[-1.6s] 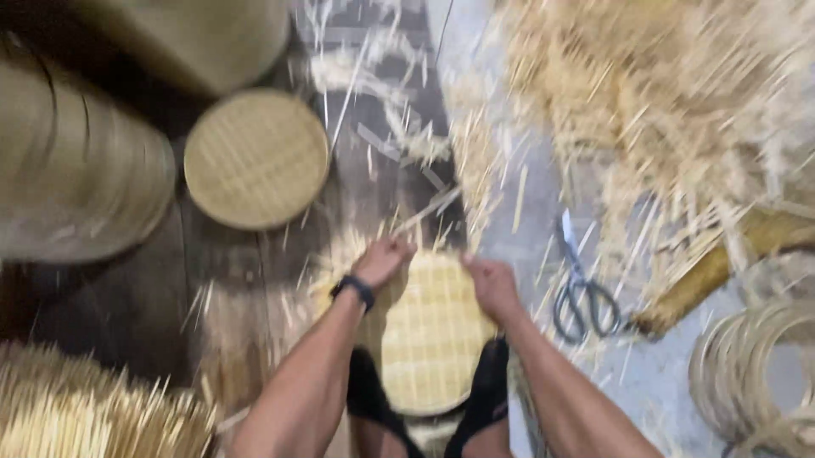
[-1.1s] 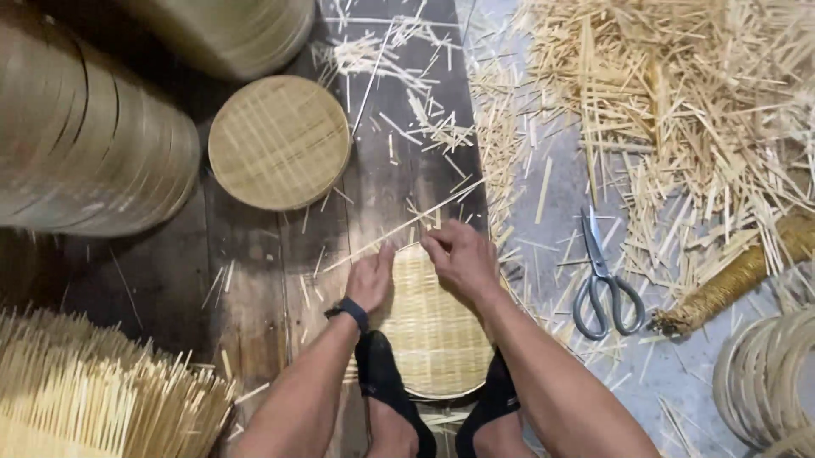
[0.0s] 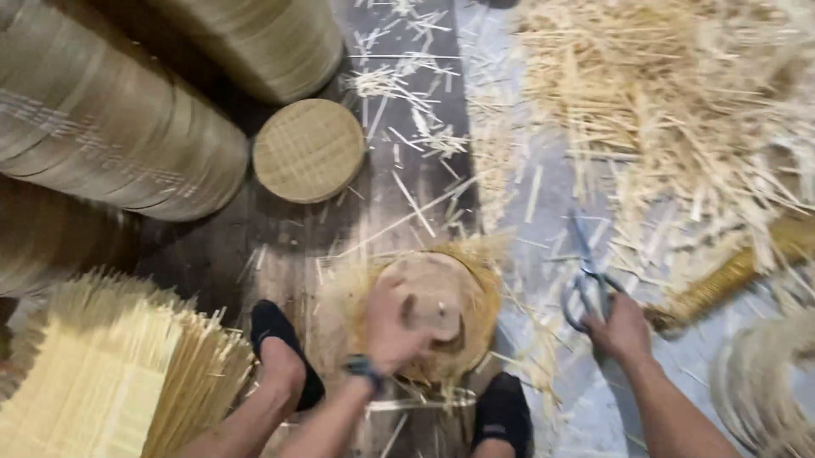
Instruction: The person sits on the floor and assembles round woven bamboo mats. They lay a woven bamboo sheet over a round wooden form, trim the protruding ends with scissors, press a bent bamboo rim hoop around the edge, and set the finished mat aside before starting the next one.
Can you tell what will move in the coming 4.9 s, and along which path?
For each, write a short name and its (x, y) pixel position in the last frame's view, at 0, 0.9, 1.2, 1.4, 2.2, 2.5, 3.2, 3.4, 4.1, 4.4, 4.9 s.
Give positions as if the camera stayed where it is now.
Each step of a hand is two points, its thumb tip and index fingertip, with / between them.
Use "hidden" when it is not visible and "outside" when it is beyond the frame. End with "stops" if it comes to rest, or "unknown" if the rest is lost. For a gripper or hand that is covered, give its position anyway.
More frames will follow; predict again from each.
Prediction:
metal scissors: (590, 280) (527, 300) (513, 291) (520, 288) (517, 296) (517, 289) (493, 274) (497, 281) (482, 265) (499, 278) (504, 270)
round wooden form with handle: (430, 313) (440, 299) (439, 302) (439, 312) (443, 327) (431, 308) (432, 317) (426, 318) (429, 314) (431, 313) (435, 312)
round rimmed woven bamboo mat: (428, 318) (438, 304) (437, 307) (434, 314) (438, 328) (426, 309) (428, 316) (425, 317) (429, 312) stops
left hand: (431, 322)/(403, 286) (463, 337)/(430, 272) (452, 312)/(419, 268) (451, 323)/(428, 271) (430, 350)/(452, 283) (459, 333)/(428, 287) (461, 332)/(414, 269) (453, 343)/(419, 270) (455, 331)/(415, 272) (443, 341)/(425, 271) (438, 335)/(439, 273)
right hand: (584, 311)/(610, 294) (529, 322)/(552, 301) (523, 304)/(544, 293) (528, 298)/(545, 290) (519, 304)/(539, 286) (537, 303)/(542, 292) (517, 294)/(532, 279) (525, 301)/(522, 282) (515, 282)/(519, 282) (532, 297)/(535, 292) (528, 288)/(530, 277)

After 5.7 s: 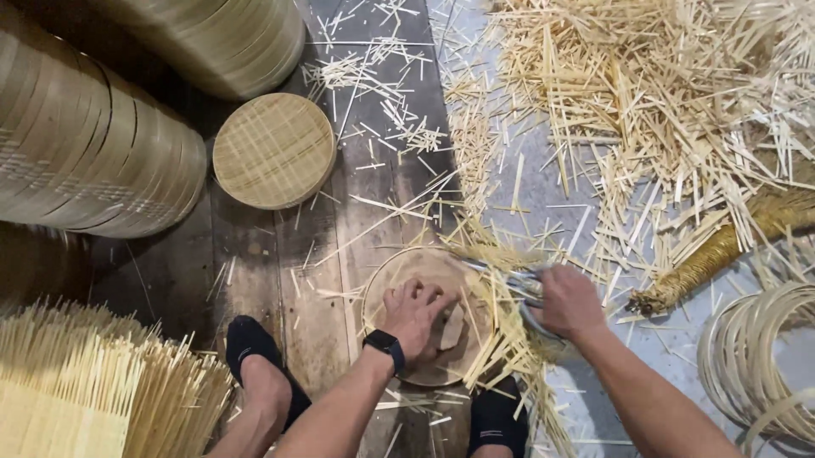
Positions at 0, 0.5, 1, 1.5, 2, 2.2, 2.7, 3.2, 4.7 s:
metal scissors: (520, 284) (499, 277) (613, 324) (623, 302) (582, 285) stops
round wooden form with handle: (428, 316) (425, 322) (421, 307) (428, 313) (431, 347) (435, 355) (438, 345) (440, 339) (476, 304)
round rimmed woven bamboo mat: (428, 316) (425, 322) (423, 306) (430, 313) (434, 346) (438, 354) (439, 345) (439, 340) (469, 283)
left hand: (428, 339)/(452, 297) (423, 334)/(458, 314) (450, 329)/(430, 279) (452, 311)/(398, 275) (437, 279)/(431, 272) (455, 287)/(448, 283) (405, 285)/(400, 285) (388, 305)/(379, 305) (434, 295)/(434, 277)
right hand: (526, 303)/(542, 282) (512, 298)/(524, 272) (604, 342)/(622, 345) (615, 296)/(623, 295) (544, 326)/(563, 314) (489, 331)/(492, 330) (496, 347)/(496, 344) (503, 345)/(501, 351) (470, 320)/(497, 298)

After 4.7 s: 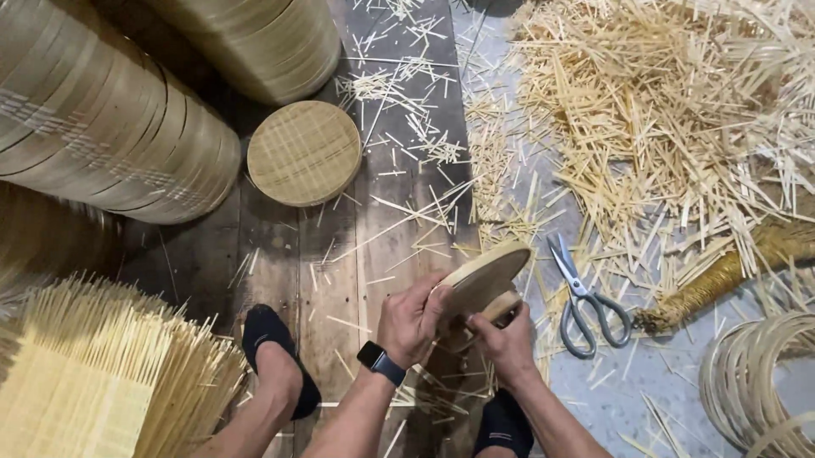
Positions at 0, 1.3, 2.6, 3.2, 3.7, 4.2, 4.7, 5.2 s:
round wooden form with handle: (481, 303) hidden (434, 301) (434, 301) (434, 301) hidden hidden hidden
round rimmed woven bamboo mat: (476, 277) (435, 300) (303, 142) (315, 145) stops
woven bamboo sheet with fringed edges: (87, 394) (87, 394) (87, 394) (39, 432) (49, 437) (428, 300) (453, 299) (446, 301)
left hand: (443, 283)/(444, 269) (398, 353)/(400, 341) (315, 203)/(320, 185) (184, 388)/(109, 358) (335, 374)/(337, 336) (472, 392)/(486, 352) (418, 326)/(381, 295) (423, 333)/(403, 302)
right hand: (474, 316)/(501, 299) (474, 378)/(462, 381) unknown

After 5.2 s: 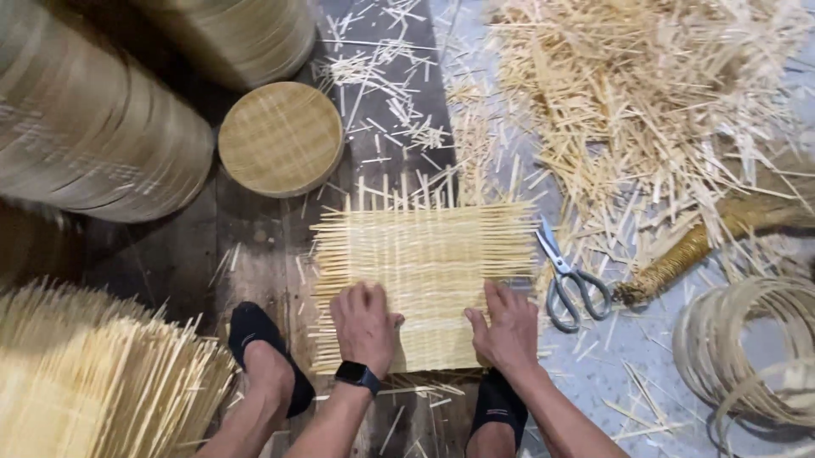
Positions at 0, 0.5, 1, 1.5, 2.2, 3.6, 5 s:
woven bamboo sheet with fringed edges: (423, 286) (410, 275) (404, 278) (431, 273) (415, 295) stops
bent bamboo rim hoop: hidden outside (814, 425) outside outside (417, 308) (416, 296)
left hand: (402, 319)/(380, 289) (414, 338)/(433, 305) (410, 345)/(433, 303) (489, 329)/(482, 288) (442, 308)/(464, 311) (319, 245)/(339, 248) (358, 286)/(352, 281)
right hand: (469, 312)/(488, 284) (615, 337)/(638, 319) (746, 409)/(753, 408) outside (483, 329)/(493, 308) (521, 260)/(519, 250) (481, 275)/(488, 269)

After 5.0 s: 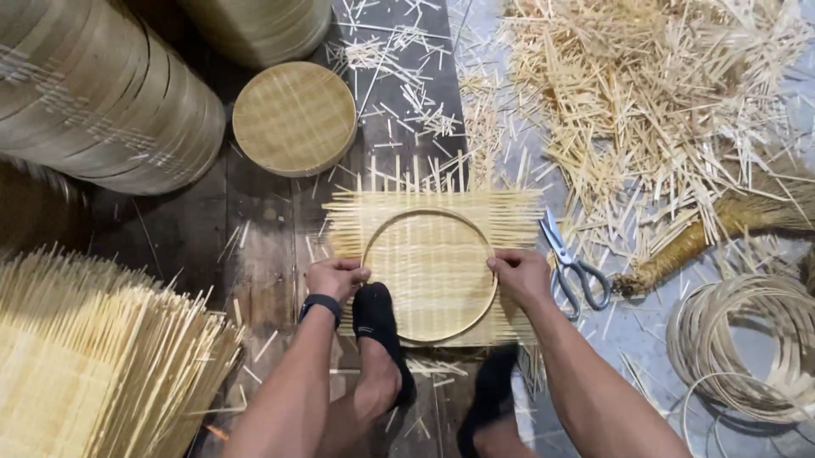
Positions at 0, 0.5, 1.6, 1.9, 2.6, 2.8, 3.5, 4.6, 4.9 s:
metal scissors: (568, 263) (568, 263) (568, 263) (568, 263) (568, 263) (568, 263) (568, 263) (561, 307) (527, 286)
round wooden form with handle: hidden hidden hidden hidden hidden hidden (449, 243) (429, 289) (428, 272)
woven bamboo sheet with fringed edges: (433, 265) (429, 243) (432, 222) (429, 231) (434, 238) (426, 242) (497, 204) (447, 277) (451, 260)
bent bamboo rim hoop: (428, 275) (433, 273) (433, 265) (430, 268) (434, 275) (428, 273) (470, 220) (429, 289) (428, 272)
left hand: (365, 268)/(359, 263) (408, 212)/(404, 193) (432, 200)/(428, 201) (423, 189)/(414, 209) (392, 213)/(391, 193) (381, 210)/(382, 231) (450, 232)/(424, 216) (448, 303)/(445, 258) (452, 289)/(423, 234)
right hand: (491, 260)/(498, 254) (430, 314)/(439, 259) (441, 202)/(440, 199) (443, 200)/(442, 205) (404, 191)/(413, 191) (400, 189)/(408, 196) (614, 295)/(616, 296) (547, 332)/(560, 327) (536, 307)/(549, 284)

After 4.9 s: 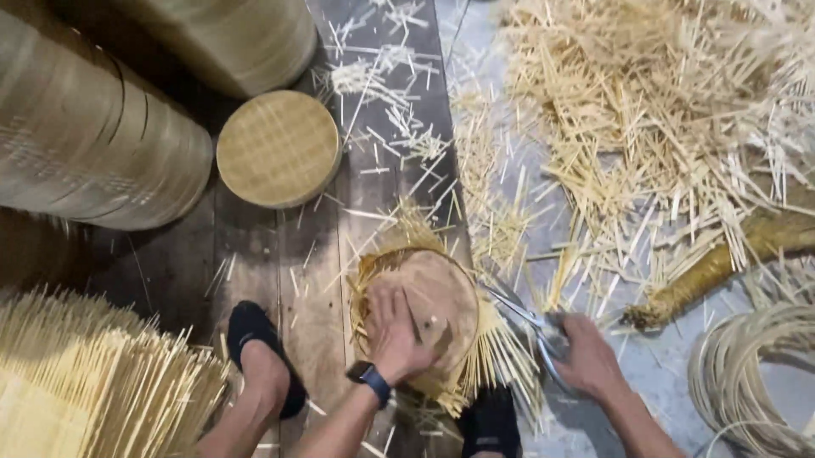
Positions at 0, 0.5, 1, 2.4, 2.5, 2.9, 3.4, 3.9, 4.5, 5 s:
metal scissors: (532, 324) (517, 291) (503, 292) (510, 299) (510, 300) (501, 299) (506, 296) (514, 310) (487, 285) (500, 291)
round wooden form with handle: (423, 316) (426, 317) (428, 330) stops
woven bamboo sheet with fringed edges: (428, 321) (426, 322) (428, 336) (420, 336) (420, 335) (419, 332) (422, 327) stops
bent bamboo rim hoop: (423, 316) (426, 317) (428, 330) stops
left hand: (449, 332)/(417, 276) (444, 336)/(415, 280) (444, 353)/(429, 289) (434, 350)/(436, 296) (453, 368)/(428, 297) (452, 363)/(443, 315) (455, 334)/(414, 300) (453, 352)/(406, 291) (445, 366)/(421, 293) (441, 360)/(422, 291)
right hand: (542, 348)/(557, 322) (534, 309)/(545, 299) (509, 309)/(530, 289) (529, 317)/(532, 294) (533, 321)/(535, 297) (523, 305)/(532, 292) (556, 298)/(556, 285) (535, 329)/(538, 313) (515, 308)/(521, 281) (526, 306)/(532, 288)

